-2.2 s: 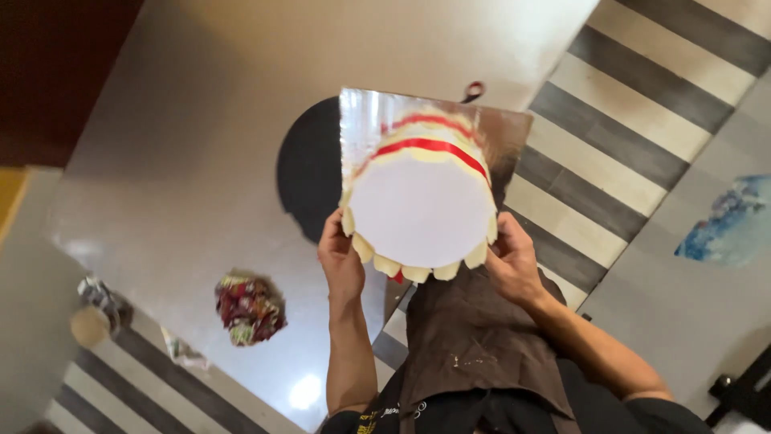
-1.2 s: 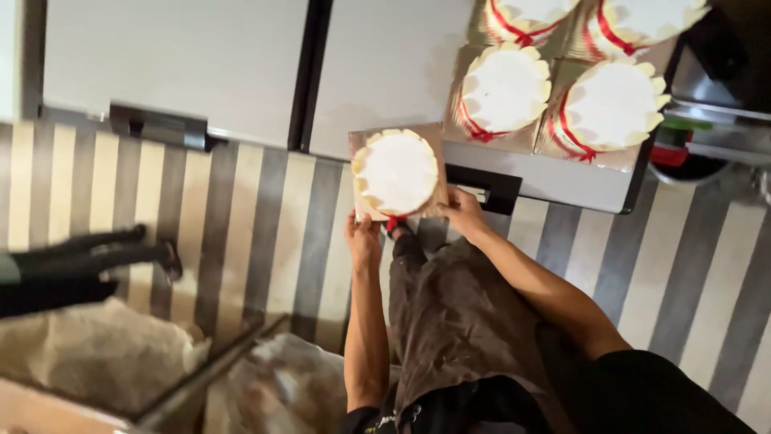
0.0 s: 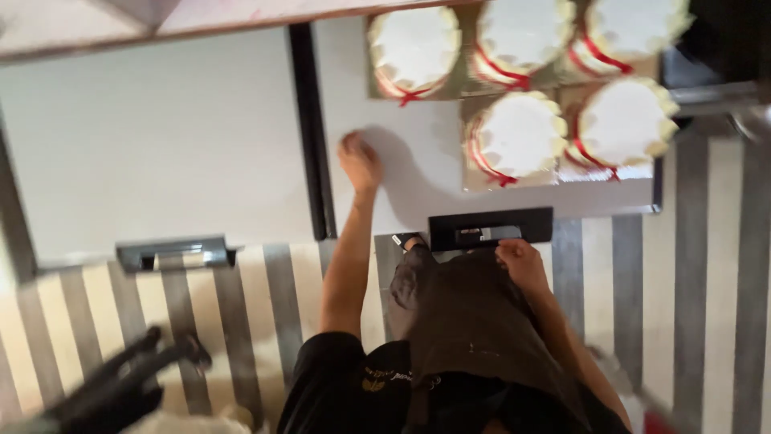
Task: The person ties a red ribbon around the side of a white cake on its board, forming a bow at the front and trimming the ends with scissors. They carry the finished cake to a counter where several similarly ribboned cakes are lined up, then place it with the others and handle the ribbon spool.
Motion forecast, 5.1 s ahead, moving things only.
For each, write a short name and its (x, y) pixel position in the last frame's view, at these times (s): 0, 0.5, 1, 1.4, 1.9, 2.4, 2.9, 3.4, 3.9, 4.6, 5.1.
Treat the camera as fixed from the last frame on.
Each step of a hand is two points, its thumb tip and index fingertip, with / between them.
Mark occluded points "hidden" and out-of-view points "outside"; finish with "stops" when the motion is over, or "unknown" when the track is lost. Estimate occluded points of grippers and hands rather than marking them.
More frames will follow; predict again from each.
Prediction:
black round cake turntable: outside outside outside outside outside outside outside outside outside outside (121, 340)
left hand: (368, 150)/(360, 130) (441, 337)/(431, 343) outside outside outside outside outside outside outside outside (124, 385)/(145, 358)
right hand: (501, 248)/(499, 244) (433, 276)/(424, 267) outside outside outside outside outside outside outside (192, 389)/(201, 381) (92, 328)/(104, 329)

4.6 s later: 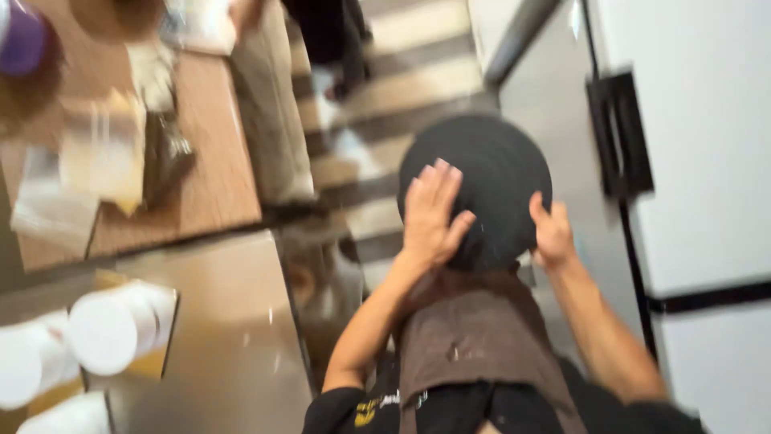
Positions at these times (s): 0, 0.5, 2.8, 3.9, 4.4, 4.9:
black round cake turntable: (476, 192) (515, 59) hidden hidden hidden hidden
left hand: (468, 209)/(450, 172) (438, 62)/(454, 75) outside outside (511, 48)/(511, 102) (542, 286)/(541, 326)
right hand: (539, 192)/(529, 190) (574, 51)/(553, 55) outside outside (495, 37)/(494, 100) (524, 292)/(525, 323)

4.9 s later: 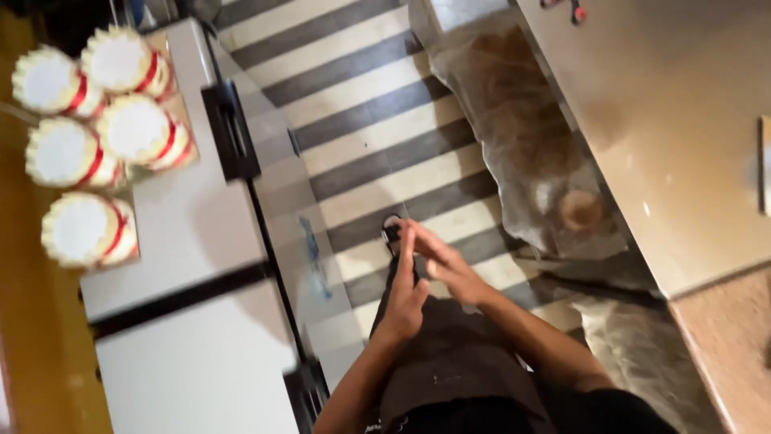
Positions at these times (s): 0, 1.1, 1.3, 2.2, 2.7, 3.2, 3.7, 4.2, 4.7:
left hand: (429, 278)/(412, 232) outside outside outside outside outside outside outside outside
right hand: (431, 261)/(415, 225) outside outside outside outside outside outside outside outside

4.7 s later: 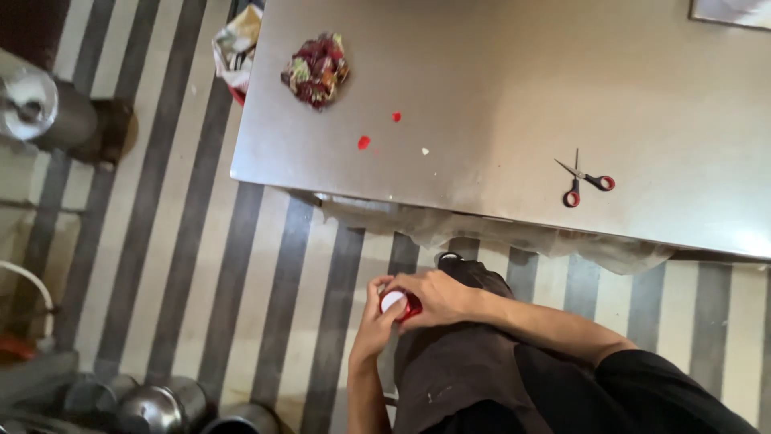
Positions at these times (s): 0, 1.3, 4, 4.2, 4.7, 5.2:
red ribbon spool: (398, 305) (462, 391) hidden hidden hidden hidden
red and black scissors: (581, 178) (581, 178) (581, 178) (581, 178) (559, 197) (459, 403)
left hand: (400, 297)/(389, 278) (463, 383)/(436, 381) outside outside outside outside
right hand: (401, 326)/(392, 286) (486, 392)/(458, 412) (539, 388)/(535, 380) (570, 231)/(595, 192) (559, 213)/(566, 197) (458, 410)/(446, 408)

